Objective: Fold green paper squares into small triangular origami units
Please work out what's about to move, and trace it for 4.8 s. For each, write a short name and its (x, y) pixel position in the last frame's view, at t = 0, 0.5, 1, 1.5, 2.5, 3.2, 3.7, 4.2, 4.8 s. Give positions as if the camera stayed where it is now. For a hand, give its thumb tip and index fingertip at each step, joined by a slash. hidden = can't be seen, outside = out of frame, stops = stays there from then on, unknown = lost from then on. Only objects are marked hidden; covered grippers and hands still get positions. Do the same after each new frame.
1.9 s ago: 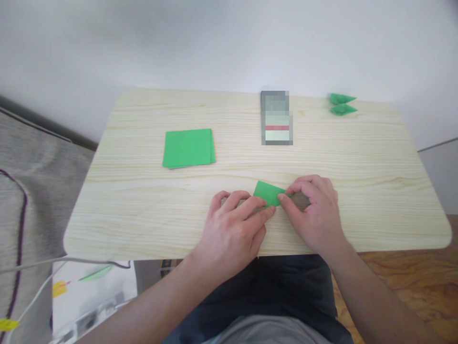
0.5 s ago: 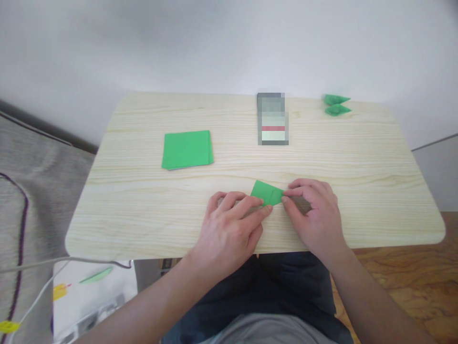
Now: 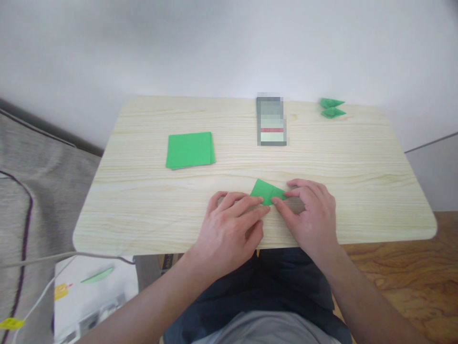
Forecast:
left hand: (260, 221)/(272, 211) (260, 221)/(271, 211) (263, 214)/(271, 205) (263, 208)/(272, 202) (262, 210)/(274, 198) (267, 215)/(275, 202) (257, 217)/(274, 201) (263, 209)/(274, 199) (262, 206)/(269, 203)
right hand: (280, 199)/(286, 197) (279, 200)/(285, 195) (278, 201)/(274, 196) (277, 202)/(276, 192) (280, 204)/(279, 195) (282, 206)/(285, 194) (279, 191)/(280, 181) (279, 193)/(280, 178) (277, 198)/(279, 182)

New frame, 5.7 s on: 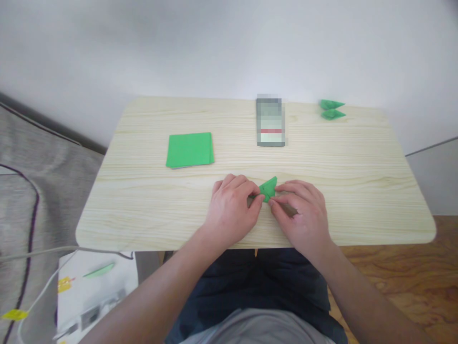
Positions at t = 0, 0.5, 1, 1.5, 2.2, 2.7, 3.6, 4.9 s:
folded green origami paper: (268, 189) (267, 189) (267, 190) (266, 191) (265, 191) (264, 191) (264, 189) (273, 170)
left hand: (260, 196)/(257, 199) (260, 196)/(257, 199) (258, 195)/(260, 191) (254, 195)/(266, 189) (252, 193)/(257, 174) (244, 190)/(251, 184) (252, 201)/(259, 188) (265, 170)/(272, 168)
right hand: (274, 201)/(274, 204) (273, 199)/(273, 202) (275, 200)/(273, 200) (276, 201)/(272, 199) (274, 199)/(270, 193) (275, 203)/(262, 193) (273, 198)/(265, 191) (277, 173)/(269, 171)

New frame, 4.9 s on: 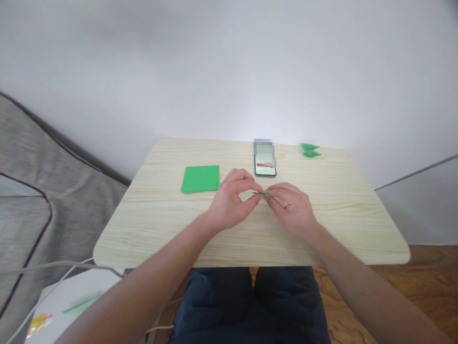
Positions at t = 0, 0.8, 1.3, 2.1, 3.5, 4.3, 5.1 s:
folded green origami paper: (266, 195) (253, 180) (253, 177) stops
left hand: (260, 195)/(265, 193) (249, 182)/(250, 167) (249, 182)/(245, 175) (249, 182)/(245, 176) (250, 183)/(247, 182) (251, 186)/(246, 184) (249, 183)/(242, 181)
right hand: (270, 198)/(263, 196) (259, 185)/(252, 175) (265, 183)/(256, 171) (256, 185)/(255, 175) (256, 184)/(254, 182) (256, 187)/(255, 184) (257, 181)/(255, 181)

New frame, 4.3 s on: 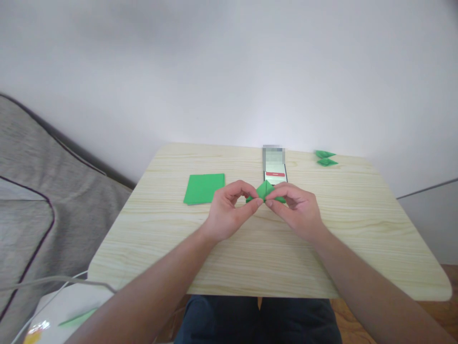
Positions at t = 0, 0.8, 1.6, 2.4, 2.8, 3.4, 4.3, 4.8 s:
left hand: (263, 203)/(258, 199) (261, 198)/(253, 195) (263, 198)/(258, 183) (265, 197)/(263, 189) (263, 194)/(260, 190) (258, 188)/(255, 187) (264, 199)/(260, 195) (258, 190)/(253, 189)
right hand: (269, 203)/(268, 200) (270, 196)/(268, 195) (271, 196)/(265, 180) (267, 202)/(267, 177) (269, 198)/(267, 176) (274, 193)/(267, 177) (267, 202)/(264, 182) (275, 193)/(268, 181)

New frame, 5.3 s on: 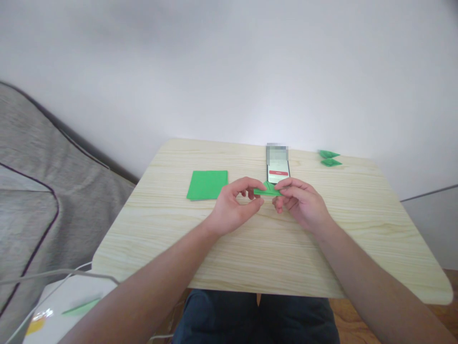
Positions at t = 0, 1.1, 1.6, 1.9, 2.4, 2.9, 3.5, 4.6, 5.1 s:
folded green origami paper: (268, 190) (267, 202) (265, 201) (262, 200) (262, 198) (264, 198) stops
left hand: (265, 199)/(266, 191) (265, 199)/(265, 198) (263, 194)/(260, 192) (264, 196)/(261, 193) (258, 192)/(259, 192) (259, 191)/(260, 193) (259, 191)/(259, 192) (262, 194)/(262, 193) (262, 190)/(257, 189)
right hand: (282, 191)/(278, 189) (270, 199)/(273, 196) (273, 196)/(273, 194) (272, 198)/(272, 196) (274, 196)/(275, 195) (276, 195)/(278, 193) (278, 195)/(281, 191) (274, 192)/(273, 198) (275, 192)/(274, 196)

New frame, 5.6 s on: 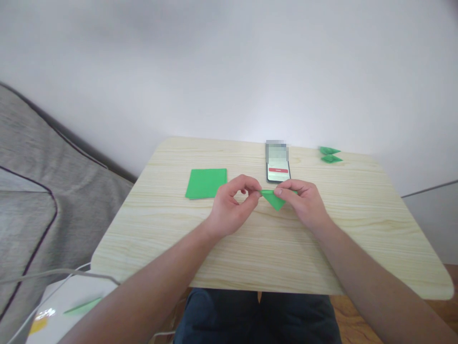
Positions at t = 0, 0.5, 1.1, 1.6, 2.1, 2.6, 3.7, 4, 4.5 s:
folded green origami paper: (276, 199) (271, 205) (270, 204) (270, 202) (268, 194) (267, 193) (263, 195) (263, 194) (264, 188)
left hand: (260, 195)/(261, 191) (258, 198)/(259, 198) (266, 196)/(261, 196) (266, 195)/(263, 197) (263, 190)/(260, 192) (261, 188)/(259, 190) (266, 190)/(263, 196) (264, 187)/(261, 194) (259, 181)/(255, 186)
right hand: (274, 190)/(274, 194) (268, 198)/(268, 201) (269, 197)/(270, 200) (269, 197)/(268, 198) (273, 191)/(268, 194) (272, 191)/(268, 192) (272, 193)/(268, 195) (275, 190)/(273, 194) (278, 187)/(275, 188)

